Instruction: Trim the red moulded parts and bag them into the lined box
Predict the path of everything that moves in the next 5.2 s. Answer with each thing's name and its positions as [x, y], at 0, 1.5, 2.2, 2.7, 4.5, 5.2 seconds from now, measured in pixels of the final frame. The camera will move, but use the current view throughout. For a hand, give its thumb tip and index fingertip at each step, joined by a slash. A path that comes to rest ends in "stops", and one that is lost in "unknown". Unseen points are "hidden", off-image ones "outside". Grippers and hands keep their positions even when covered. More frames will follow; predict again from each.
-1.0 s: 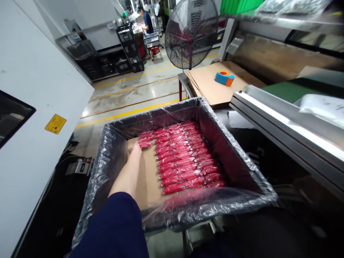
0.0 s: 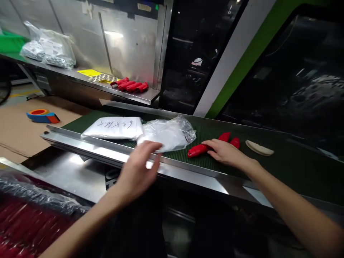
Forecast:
red moulded handle: [200, 150] [157, 234] [168, 218] [155, 220] [193, 227] [180, 225]
small clear plastic bag: hidden [180, 141] [174, 217] [171, 240] [173, 220] [161, 230]
left hand: [157, 155]/[161, 147] [168, 229]/[164, 218] [185, 225]/[168, 211] [176, 236]/[159, 211] [158, 226]/[159, 223] [161, 243]/[164, 243]
right hand: [209, 151]/[203, 144] [178, 141]/[177, 143] [171, 216]/[174, 208] [174, 229]/[172, 222] outside outside/[191, 257]

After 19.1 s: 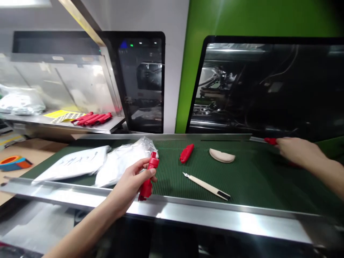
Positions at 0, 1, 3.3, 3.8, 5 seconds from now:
red moulded handle: [149, 176] [119, 225] outside outside outside
pair of red moulded handles: hidden [200, 159] [146, 201] stops
cream-handled trimming knife: [207, 186] [207, 186] outside outside outside
left hand: [157, 168]/[157, 160] [122, 213]/[138, 198] outside outside outside

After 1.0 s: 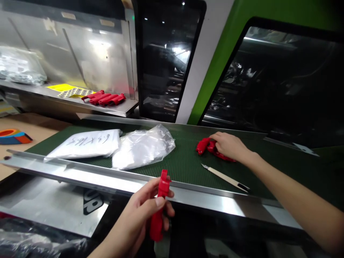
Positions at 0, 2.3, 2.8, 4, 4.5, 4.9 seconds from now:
red moulded handle: [160, 206] outside outside outside outside outside
pair of red moulded handles: [218, 151] [193, 185] stops
cream-handled trimming knife: [226, 178] outside outside outside hidden hidden
left hand: [166, 195]/[170, 183] outside outside outside [145, 243]/[159, 233] outside/[159, 251]
right hand: [212, 146]/[212, 142] outside/[177, 249] outside outside unknown

